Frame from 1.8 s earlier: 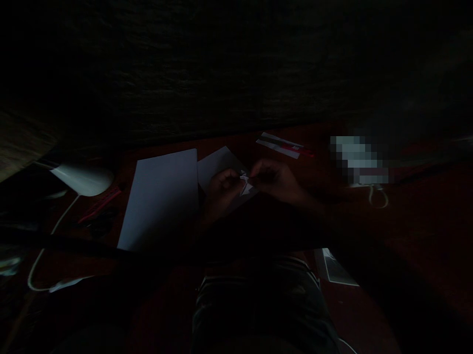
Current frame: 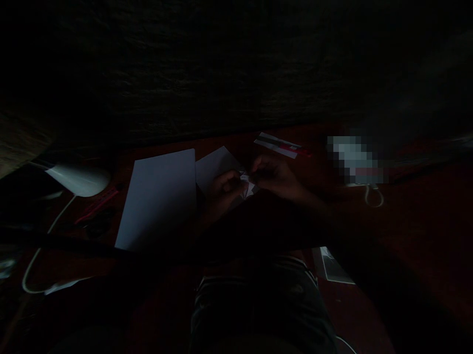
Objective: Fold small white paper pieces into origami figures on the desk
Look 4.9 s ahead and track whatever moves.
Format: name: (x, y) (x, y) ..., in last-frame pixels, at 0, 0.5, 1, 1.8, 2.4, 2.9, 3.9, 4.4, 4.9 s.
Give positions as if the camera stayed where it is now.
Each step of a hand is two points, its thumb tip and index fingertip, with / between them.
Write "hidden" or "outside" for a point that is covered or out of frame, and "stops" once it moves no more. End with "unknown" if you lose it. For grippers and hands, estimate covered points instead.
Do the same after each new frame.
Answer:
small folded white paper origami: (247, 184) (238, 177) (239, 176) (243, 179) (245, 181) stops
left hand: (252, 184)/(243, 184) (240, 172)/(234, 175) (242, 174)/(233, 179) (246, 176)/(240, 181) (244, 173)/(241, 177) (243, 173)/(237, 180) (245, 173)/(241, 181) (243, 172)/(241, 178) (243, 172)/(243, 176)
right hand: (249, 182)/(254, 174) (245, 178)/(244, 173) (245, 176)/(245, 176) (249, 181)/(247, 172) (246, 180)/(249, 174) (246, 179)/(249, 178) (252, 181)/(252, 183) (252, 180)/(252, 168) (249, 180)/(246, 171)

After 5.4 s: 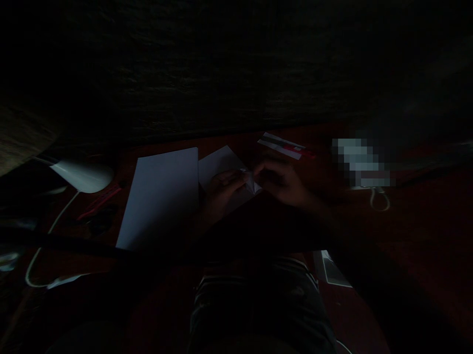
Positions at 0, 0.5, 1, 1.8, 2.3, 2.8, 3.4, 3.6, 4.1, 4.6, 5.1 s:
left hand: (251, 175)/(245, 183) (249, 176)/(243, 181) (249, 176)/(244, 182) (248, 177)/(246, 181) (248, 176)/(247, 179) (244, 175)/(243, 178) (244, 173)/(243, 177) (243, 174)/(243, 177) (248, 174)/(246, 177) (247, 175)/(245, 179) (243, 187)/(242, 181)

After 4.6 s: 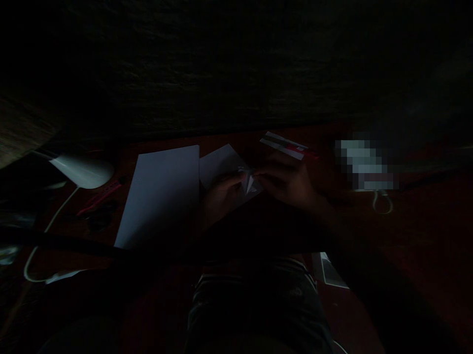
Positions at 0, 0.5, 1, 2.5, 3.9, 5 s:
small folded white paper origami: (248, 180) (247, 181) (247, 182) (249, 167) (246, 171) (250, 168)
left hand: (249, 175)/(246, 178) (244, 186)/(243, 180) unknown
right hand: (257, 178)/(252, 179) (259, 179)/(251, 180) (258, 179)/(251, 180) (259, 172)/(257, 161) (252, 177)/(255, 172) (250, 174)/(255, 175)

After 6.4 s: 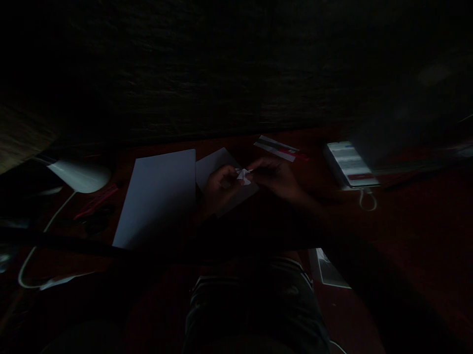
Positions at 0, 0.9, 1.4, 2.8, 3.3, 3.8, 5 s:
left hand: (249, 181)/(239, 179) (243, 174)/(239, 177) (249, 181)/(238, 184) (245, 174)/(244, 182) (248, 184)/(242, 191) (247, 177)/(244, 183) (244, 179)/(241, 171)
right hand: (244, 177)/(248, 172) (242, 177)/(248, 177) (244, 180)/(248, 180) (247, 167)/(253, 176) (244, 173)/(251, 179) (245, 172)/(248, 172) (249, 177)/(245, 170)

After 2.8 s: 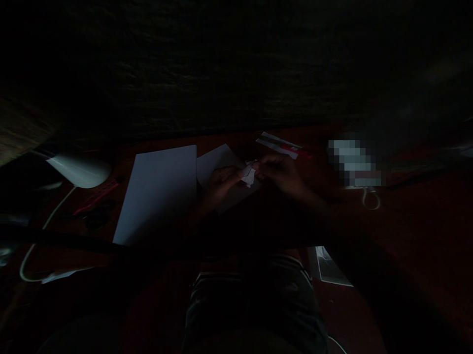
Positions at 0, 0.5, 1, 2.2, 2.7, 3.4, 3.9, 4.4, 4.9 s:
small folded white paper origami: (249, 174) (248, 177) (247, 170) (245, 169) (244, 168) (243, 165) (243, 162) stops
left hand: (248, 171)/(245, 179) (250, 180)/(243, 187) (249, 173)/(246, 180) (246, 175)/(243, 168) (244, 167)/(241, 167) (246, 172)/(242, 173) (246, 173)/(243, 173) (245, 172)/(242, 174) (248, 173)/(247, 173)
right hand: (249, 164)/(256, 173) (246, 169)/(253, 176) (247, 169)/(250, 169) (251, 174)/(247, 167) (246, 170)/(245, 168) (247, 172)/(247, 174) stops

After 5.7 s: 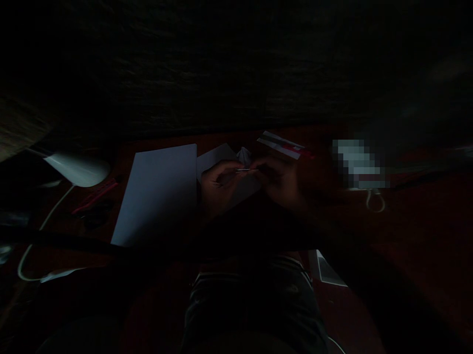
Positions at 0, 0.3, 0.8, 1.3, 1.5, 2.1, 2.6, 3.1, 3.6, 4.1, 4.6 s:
small folded white paper origami: (244, 160) (243, 161) (245, 163) (244, 163) (247, 161) (238, 166) (239, 167) (239, 169) (237, 168) (243, 166) (243, 162)
left hand: (248, 171)/(243, 171) (249, 173)/(243, 174) (250, 175)/(245, 177) (253, 177)/(248, 175) (243, 173)/(237, 167) (243, 173)/(238, 179) (246, 175)/(239, 177) (245, 173)/(243, 175) stops

